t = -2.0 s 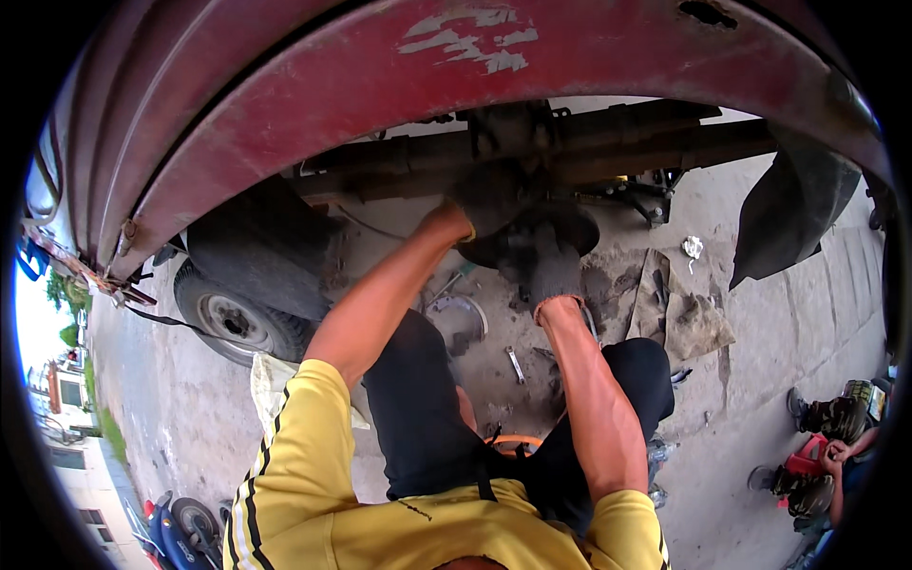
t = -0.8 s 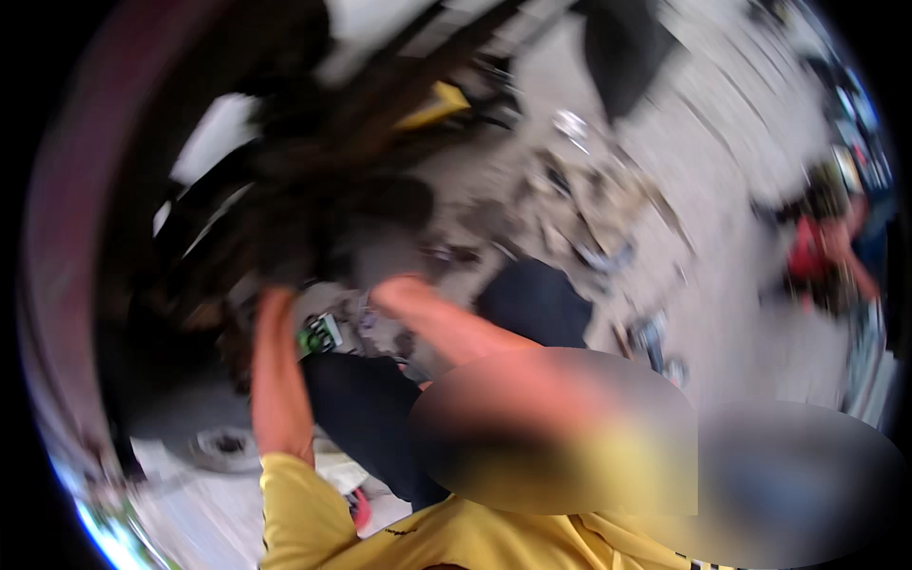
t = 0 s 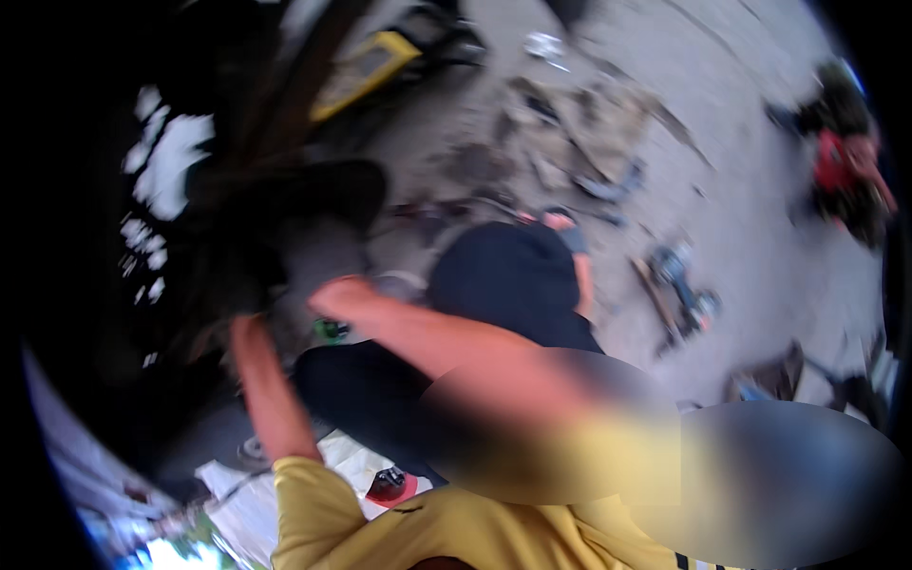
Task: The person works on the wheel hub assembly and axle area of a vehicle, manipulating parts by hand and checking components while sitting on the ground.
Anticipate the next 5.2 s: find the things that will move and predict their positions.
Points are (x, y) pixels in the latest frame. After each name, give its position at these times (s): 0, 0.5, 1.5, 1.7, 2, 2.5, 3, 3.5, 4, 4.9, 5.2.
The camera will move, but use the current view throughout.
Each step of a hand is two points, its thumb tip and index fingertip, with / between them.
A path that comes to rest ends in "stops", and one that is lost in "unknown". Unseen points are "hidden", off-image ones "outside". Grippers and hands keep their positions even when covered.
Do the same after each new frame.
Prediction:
left hand: (245, 256)/(234, 238) (275, 238)/(268, 206) (290, 228)/(287, 205) (289, 237)/(284, 212) (278, 234)/(279, 210) (273, 203)/(275, 183) (274, 202)/(272, 178) (281, 196)/(276, 171) (307, 224)/(290, 180) (338, 234)/(309, 190) (337, 230)/(312, 190)
right hand: (293, 252)/(294, 236) (318, 233)/(321, 213) (320, 201)/(315, 217) (314, 203)/(312, 217) (315, 200)/(312, 221) (312, 203)/(305, 230) (309, 205)/(305, 226) (296, 186)/(323, 146) (264, 158)/(255, 140) (349, 111)/(356, 112) (360, 113)/(361, 115)

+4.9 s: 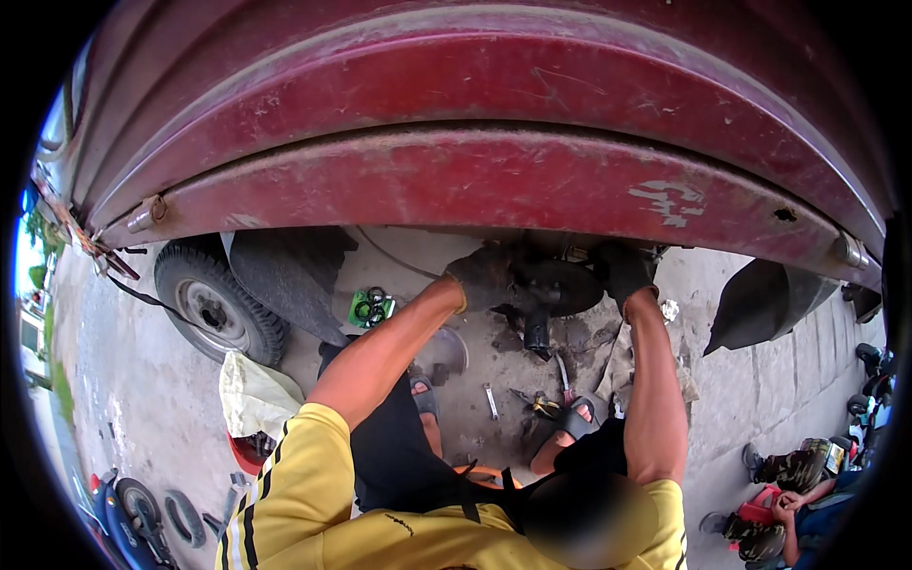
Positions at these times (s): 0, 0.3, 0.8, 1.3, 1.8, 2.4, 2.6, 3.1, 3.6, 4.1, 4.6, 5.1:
left hand: (533, 307)/(540, 261) (539, 306)/(543, 265) (546, 308)/(544, 269) (539, 332)/(529, 314) (545, 298)/(553, 298) (554, 295)/(559, 291) (546, 294)/(552, 292) (554, 301)/(559, 296) (533, 303)/(531, 267) (542, 308)/(544, 261) (539, 310)/(539, 263) (526, 291)/(539, 272)
right hand: (599, 254)/(594, 255) (596, 259)/(591, 257) (593, 257)/(589, 252) (585, 252)/(585, 252) (589, 248)/(586, 255) (589, 246)/(592, 247) (589, 244)/(588, 244) (594, 258)/(594, 240) (597, 248)/(595, 236) (594, 255)/(594, 238) (588, 256)/(590, 238) (593, 257)/(599, 241)

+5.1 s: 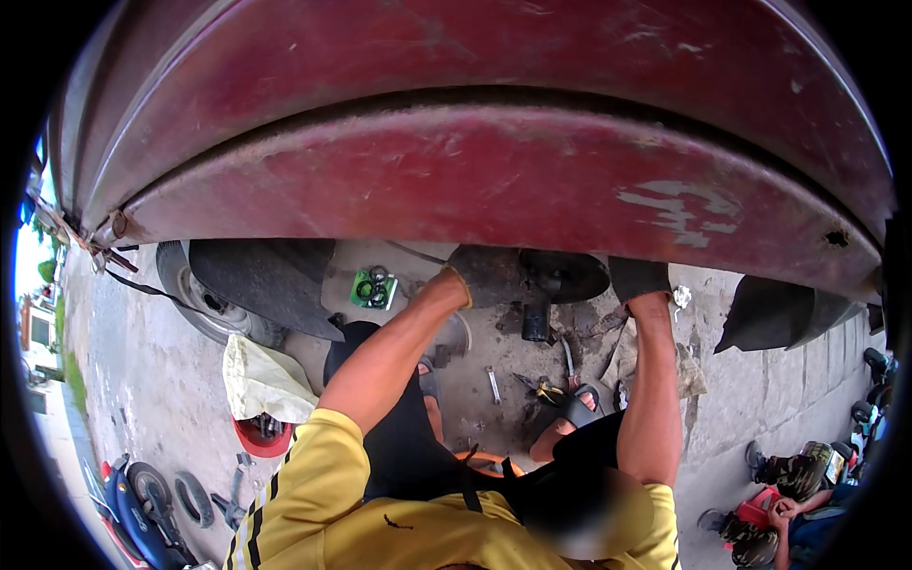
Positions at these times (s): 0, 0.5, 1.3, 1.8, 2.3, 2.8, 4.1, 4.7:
left hand: (527, 277)/(541, 256) (542, 303)/(541, 256) (543, 303)/(546, 244) (538, 291)/(528, 249) (550, 314)/(548, 278) (558, 284)/(555, 286) (563, 280)/(553, 287) (555, 287)/(552, 284)

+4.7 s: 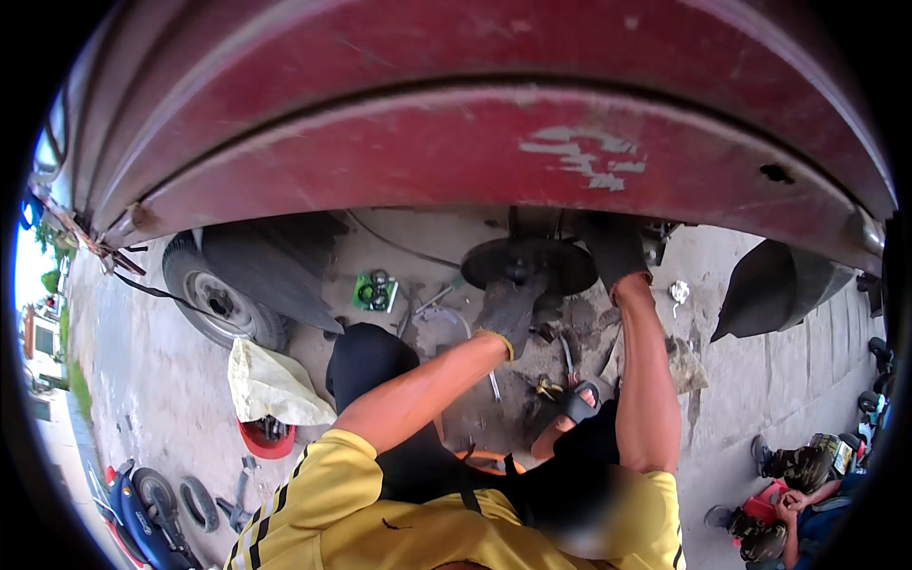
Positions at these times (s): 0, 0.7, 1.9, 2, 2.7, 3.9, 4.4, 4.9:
small metal bolt: hidden hidden hidden hidden (610, 244) (544, 251) hidden hidden
left hand: (544, 279)/(542, 277) (521, 264)/(521, 234) (522, 117)/(527, 99) (521, 120)/(526, 102) (599, 257)/(607, 248) (533, 267)/(536, 252) (539, 282)/(528, 244) (519, 233)/(531, 232)
right hand: (577, 220)/(585, 205) (660, 282)/(658, 272) (527, 325)/(530, 315) (534, 315)/(535, 304) (593, 282)/(605, 254) (560, 280)/(554, 262) (594, 241)/(597, 226) (579, 234)/(579, 221)

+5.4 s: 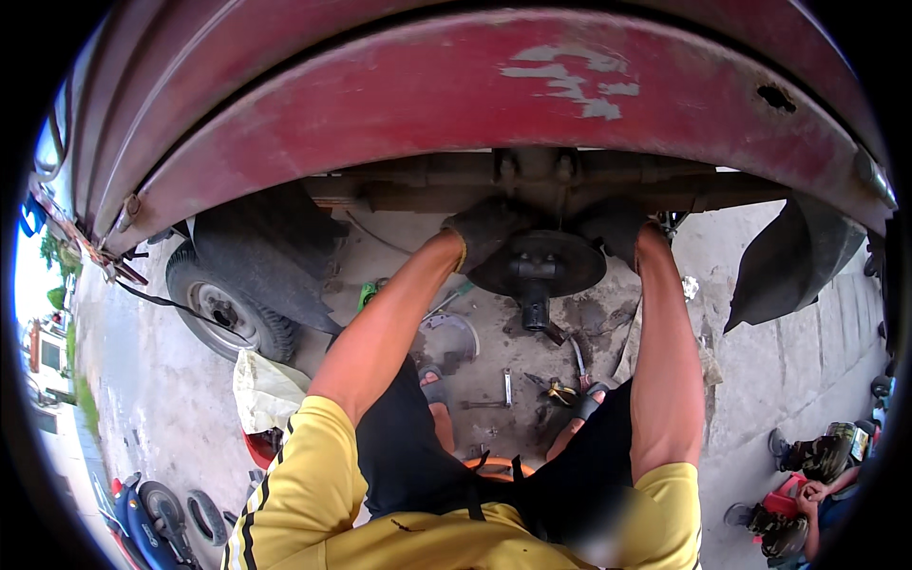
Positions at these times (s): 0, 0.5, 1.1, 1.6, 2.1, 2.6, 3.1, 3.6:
left hand: (522, 239)/(537, 229) (536, 239)/(542, 231) (544, 229)/(542, 226) (543, 232)/(540, 221) (543, 228)/(537, 219) (535, 240)/(534, 230) (531, 222)/(539, 222) (523, 222)/(533, 226)
right hand: (583, 233)/(580, 228) (561, 200)/(559, 175) (569, 211)/(568, 189) (560, 206)/(562, 186) (563, 197)/(566, 179) (556, 193)/(555, 181) (545, 206)/(552, 184) (557, 188)/(552, 183)

